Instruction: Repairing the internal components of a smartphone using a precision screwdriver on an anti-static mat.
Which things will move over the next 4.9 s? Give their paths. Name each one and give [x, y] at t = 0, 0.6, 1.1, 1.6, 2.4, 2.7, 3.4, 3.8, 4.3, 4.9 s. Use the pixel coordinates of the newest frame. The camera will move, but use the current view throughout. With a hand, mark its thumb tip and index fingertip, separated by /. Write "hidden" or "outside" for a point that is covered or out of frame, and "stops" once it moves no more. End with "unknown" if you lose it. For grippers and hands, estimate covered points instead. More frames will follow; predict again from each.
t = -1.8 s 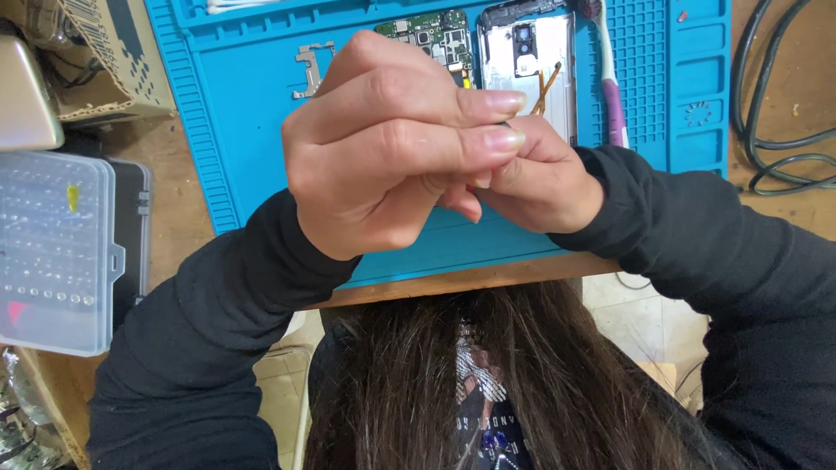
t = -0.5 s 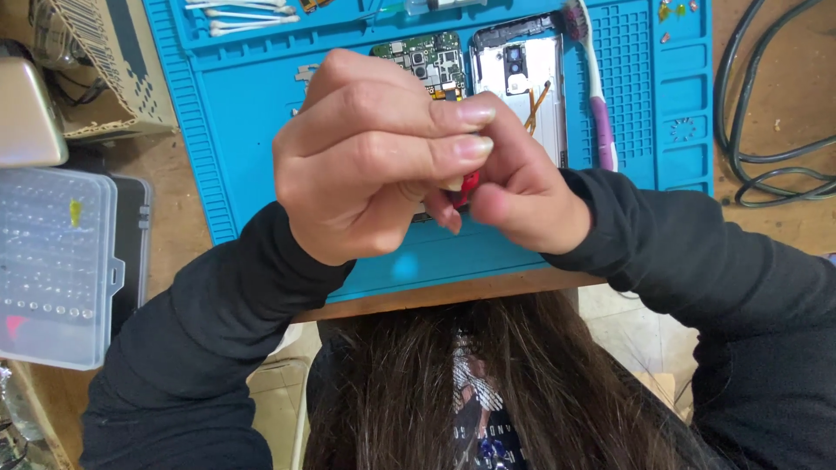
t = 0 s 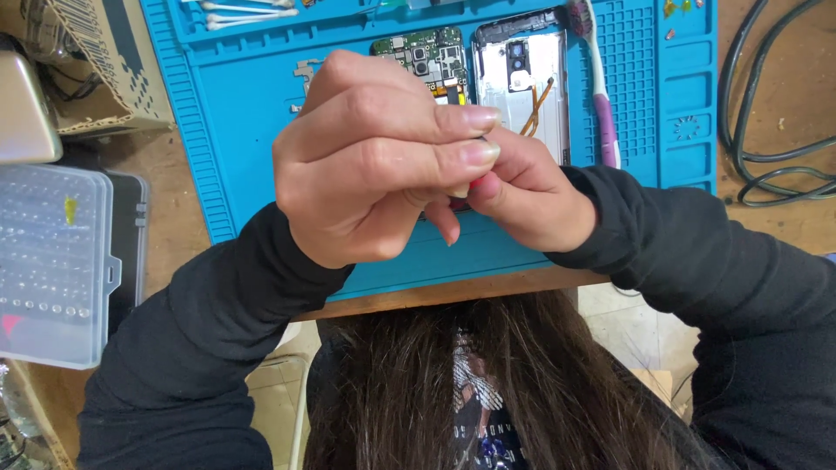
red precision screwdriver: [470, 189] [464, 197] [478, 187] [476, 193] stops
left hand: [455, 176]/[483, 158] [457, 168]/[487, 166] [449, 151]/[481, 164] [458, 166]/[484, 168] [466, 175]/[487, 173] [461, 180]/[490, 177] [463, 183]/[493, 180] [454, 165]/[482, 171] [462, 179]/[489, 178] [466, 195]/[485, 178]
right hand: [479, 189]/[466, 198] [471, 205]/[456, 157] [478, 171]/[452, 179] [465, 211]/[455, 177] [465, 214]/[457, 182] [464, 217]/[457, 185] [463, 219]/[460, 187] [475, 189]/[449, 186] [488, 206]/[459, 173] [458, 227]/[448, 170]

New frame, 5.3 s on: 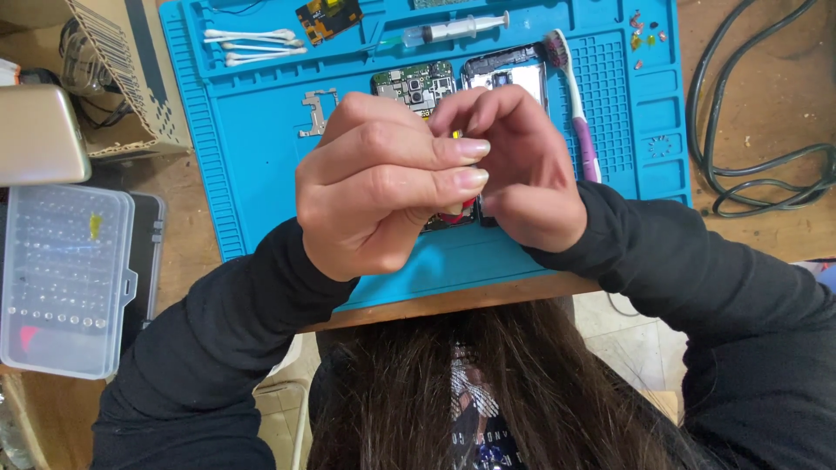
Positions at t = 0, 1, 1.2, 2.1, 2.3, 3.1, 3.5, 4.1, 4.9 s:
left hand: [454, 181]/[470, 185] [459, 186]/[469, 185] [459, 184]/[470, 187] [460, 186]/[469, 190] [458, 191]/[471, 187] [454, 187]/[472, 189] [462, 190]/[472, 189] [462, 188]/[472, 191] [467, 194]/[473, 194]
right hand: [484, 195]/[482, 140] [468, 185]/[514, 210] [464, 197]/[517, 221] [512, 82]/[495, 72] [493, 104]/[463, 48] [487, 101]/[499, 64] [499, 148]/[520, 112] [469, 130]/[491, 79] [527, 97]/[510, 35]

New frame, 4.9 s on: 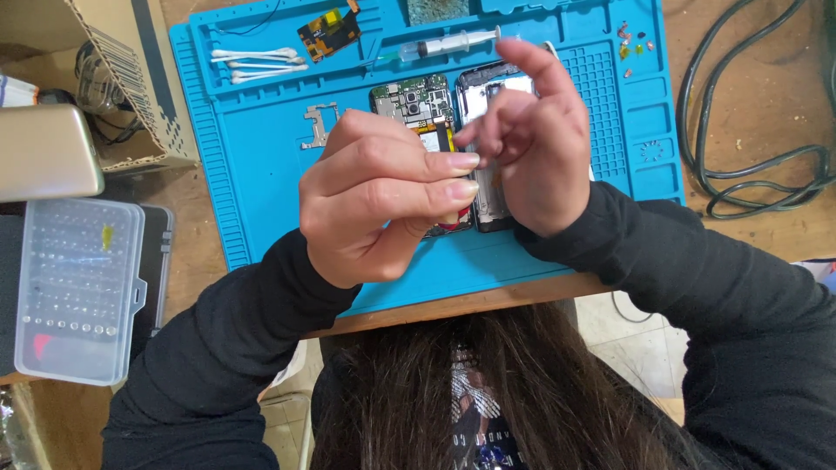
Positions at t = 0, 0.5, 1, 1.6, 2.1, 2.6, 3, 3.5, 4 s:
right hand: [517, 105]/[500, 47] [487, 140]/[467, 86] [563, 55]/[478, 117] [515, 107]/[457, 133] [492, 153]/[481, 132] [446, 241]/[453, 198] [456, 215]/[448, 211] [449, 247]/[467, 171] [455, 223]/[459, 201]

